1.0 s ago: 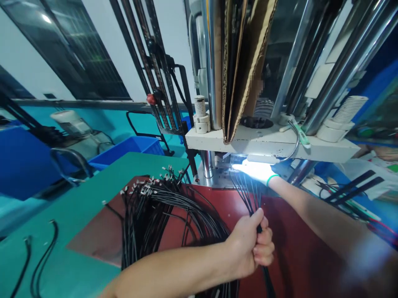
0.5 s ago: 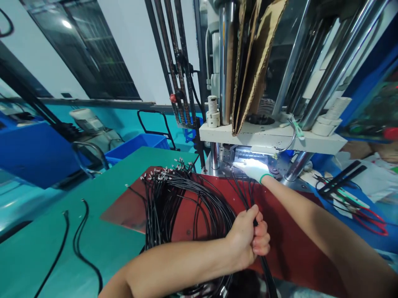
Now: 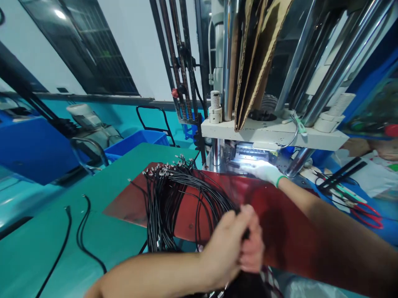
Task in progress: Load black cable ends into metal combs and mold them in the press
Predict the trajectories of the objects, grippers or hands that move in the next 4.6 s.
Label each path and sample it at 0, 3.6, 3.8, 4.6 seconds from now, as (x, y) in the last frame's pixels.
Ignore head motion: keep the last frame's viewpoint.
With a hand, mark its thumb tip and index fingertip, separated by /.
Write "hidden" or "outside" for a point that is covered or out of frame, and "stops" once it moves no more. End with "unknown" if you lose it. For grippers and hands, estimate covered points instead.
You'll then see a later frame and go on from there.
bundle of black cables: (246, 233) outside outside hidden
blue-handled cutters: hidden outside (391, 243) (375, 191)
left hand: (256, 208)/(253, 231) (238, 185)/(242, 183) (239, 184)/(244, 182) (232, 185)/(244, 186)

